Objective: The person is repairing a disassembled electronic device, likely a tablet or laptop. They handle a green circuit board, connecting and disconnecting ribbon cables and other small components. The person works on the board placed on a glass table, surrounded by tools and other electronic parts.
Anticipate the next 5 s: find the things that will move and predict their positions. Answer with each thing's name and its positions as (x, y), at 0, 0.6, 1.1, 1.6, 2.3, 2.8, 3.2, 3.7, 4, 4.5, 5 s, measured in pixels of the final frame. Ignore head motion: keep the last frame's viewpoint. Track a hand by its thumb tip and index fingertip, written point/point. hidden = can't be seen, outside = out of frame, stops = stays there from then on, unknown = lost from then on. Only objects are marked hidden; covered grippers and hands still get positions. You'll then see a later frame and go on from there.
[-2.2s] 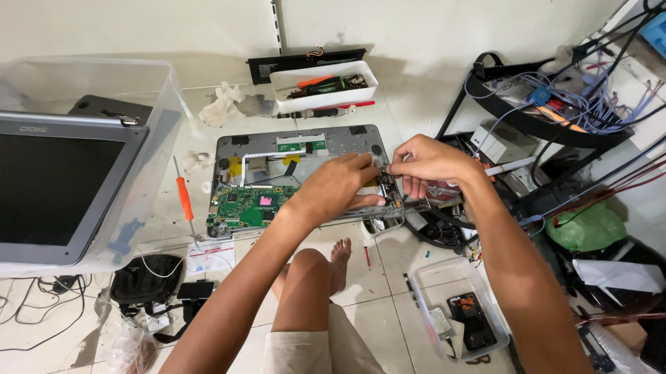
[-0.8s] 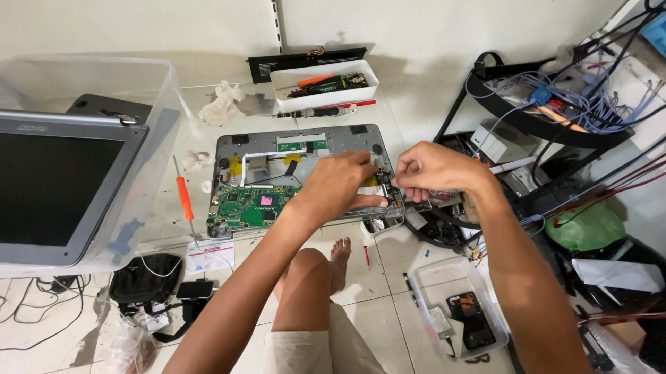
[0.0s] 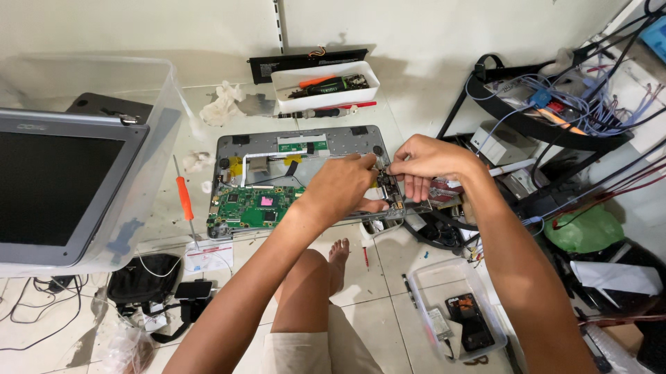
green motherboard with pink pad: (256, 207) (256, 207) (256, 207) (256, 207) (241, 209) (239, 206) (237, 206) stops
wide white ribbon cable: (371, 193) (370, 193) (370, 193) (345, 192) stops
left hand: (386, 206)/(369, 180) (390, 204)/(372, 178) (388, 204)/(372, 177) (337, 194)/(342, 172) (192, 213)/(206, 205) (176, 218)/(197, 197) (175, 220)/(197, 207) (172, 224)/(198, 202) (174, 222)/(201, 212) (193, 219)/(198, 212) (194, 221)/(199, 207)
right hand: (383, 172)/(398, 184) (381, 171)/(396, 183) (385, 171)/(396, 184) (389, 170)/(393, 174) (252, 238)/(262, 187) (259, 229)/(256, 179) (257, 228)/(252, 179) (256, 231)/(255, 182) (248, 236)/(254, 183) (245, 228)/(253, 180) (252, 212)/(252, 181)

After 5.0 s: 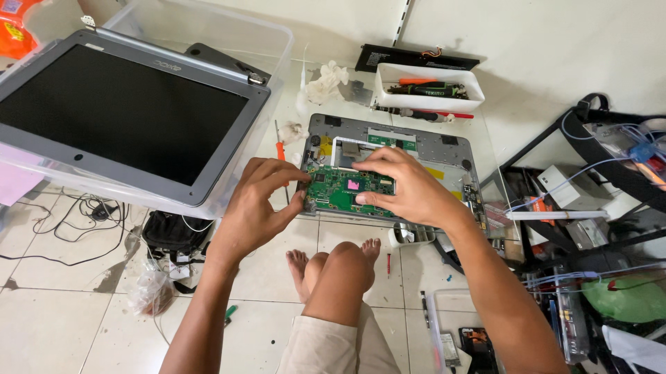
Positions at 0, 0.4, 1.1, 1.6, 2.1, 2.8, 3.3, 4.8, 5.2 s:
narrow L-shaped white ribbon cable: (347, 139) (347, 139) (347, 139) (347, 139) (347, 139) (347, 139) (347, 139) (347, 139) (335, 153)
left hand: (300, 194)/(308, 181) (301, 194)/(312, 185) (301, 192)/(306, 182) (299, 191)/(307, 183) (289, 186)/(301, 170) (281, 183)/(303, 174) (269, 186)/(300, 174) (311, 166)/(319, 166) (310, 169)/(321, 165)
right hand: (354, 198)/(354, 168) (354, 199)/(354, 167) (351, 203)/(353, 168) (352, 202)/(354, 172) (348, 201)/(336, 185) (343, 207)/(336, 184) (343, 208)/(335, 183) (362, 154)/(349, 142) (340, 155)/(334, 147)

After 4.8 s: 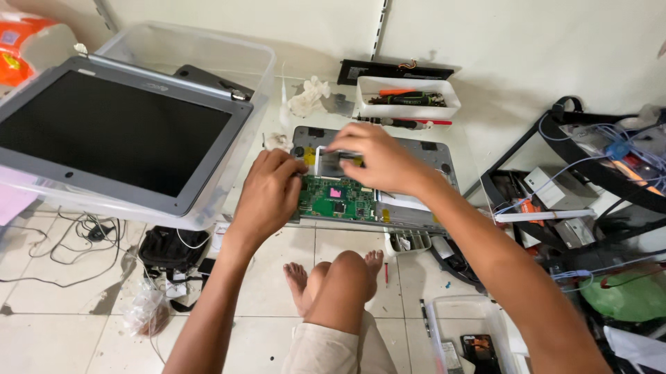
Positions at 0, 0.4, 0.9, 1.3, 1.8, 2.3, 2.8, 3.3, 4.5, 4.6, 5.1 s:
narrow L-shaped white ribbon cable: (319, 150) (320, 161) (319, 158) (324, 161) (334, 155) (355, 163) hidden hidden (326, 148) stops
left hand: (295, 175)/(302, 175) (294, 178)/(305, 174) (293, 178)/(308, 169) (293, 177)/(302, 175) (293, 178)/(298, 179) (293, 178)/(298, 180) (291, 178)/(298, 181) (284, 173)/(300, 176) (279, 175)/(300, 167) (289, 177)/(308, 169) (318, 196)/(321, 180)
right hand: (342, 161)/(329, 151) (322, 164)/(317, 157) (321, 156)/(319, 155) (321, 161)/(323, 158) (324, 166)/(323, 161) (332, 155)/(333, 163) (308, 169)/(311, 167) (311, 168)/(313, 166) (336, 188)/(306, 182) (380, 179)/(354, 172) (410, 189)/(391, 187)

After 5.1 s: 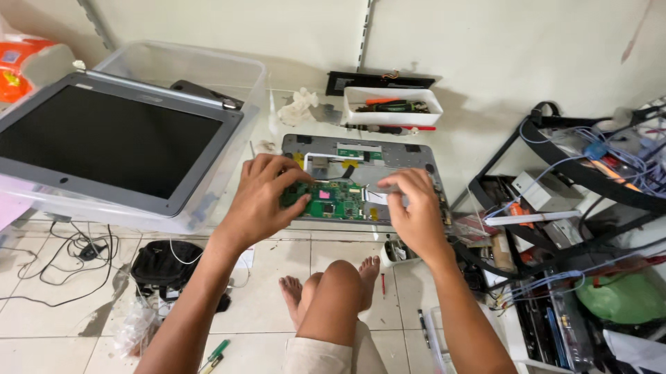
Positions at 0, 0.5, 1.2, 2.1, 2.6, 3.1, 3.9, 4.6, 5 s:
wide white ribbon cable: (381, 198) (381, 198) (381, 198) (381, 198) (412, 200) (443, 201) (438, 200) (433, 196) (430, 189)
left hand: (307, 198)/(309, 183) (335, 184)/(351, 180) (326, 183)/(356, 161) (360, 187)/(369, 190) (424, 215)/(438, 210) (421, 214)/(438, 207) (429, 211)/(435, 200) (434, 203)/(435, 199) (437, 190)/(434, 187)
right hand: (396, 190)/(377, 188) (385, 196)/(384, 194) (388, 170)/(386, 171) (457, 181)/(440, 179) (464, 179)/(450, 175) (457, 183)/(445, 184) (455, 185)/(441, 184) (456, 183)/(442, 181) (463, 183)/(448, 178)

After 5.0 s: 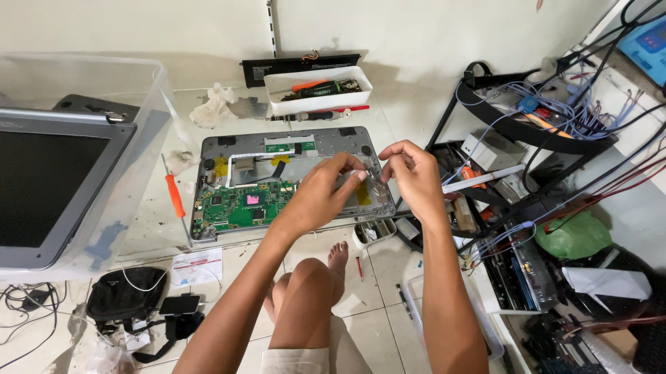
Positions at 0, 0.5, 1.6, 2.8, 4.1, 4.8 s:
left hand: (365, 175)/(364, 172) (367, 181)/(365, 170) (369, 197)/(365, 188) stops
right hand: (394, 162)/(378, 159) (385, 158)/(380, 147) (401, 158)/(391, 154) (394, 162)/(384, 158) (393, 162)/(383, 159) (380, 176)/(381, 165)

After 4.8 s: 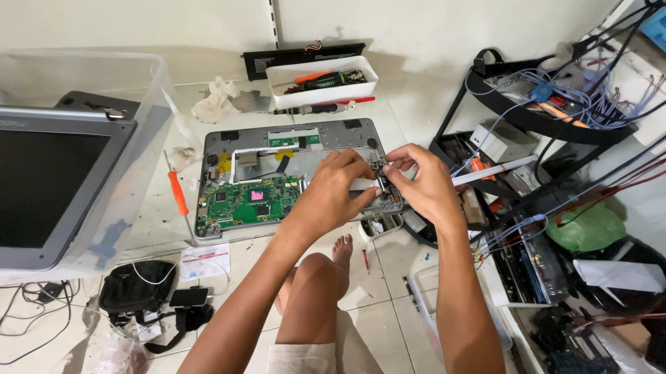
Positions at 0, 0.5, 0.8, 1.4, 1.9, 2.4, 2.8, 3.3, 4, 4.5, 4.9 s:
wide white ribbon cable: (358, 184) (362, 187) (365, 186) (367, 186) (366, 185) (361, 185) (363, 184) (363, 183) (312, 186) stops
left hand: (374, 191)/(372, 181) (376, 191)/(378, 184) (375, 191)/(377, 182) (375, 190)/(375, 174) (375, 190)/(375, 175) (373, 191)/(372, 171) (375, 188)/(373, 183) (374, 189)/(372, 182) (366, 189)/(371, 187) (368, 192)/(383, 187) (369, 194)/(383, 190)
right hand: (386, 170)/(387, 160) (386, 171)/(385, 165) (386, 169)/(382, 163) (401, 173)/(383, 166) (397, 175)/(381, 170) (399, 173)/(384, 166) (393, 193)/(388, 173) (390, 203)/(386, 177) (413, 187)/(391, 189) (419, 194)/(393, 193) (417, 202)/(395, 200)

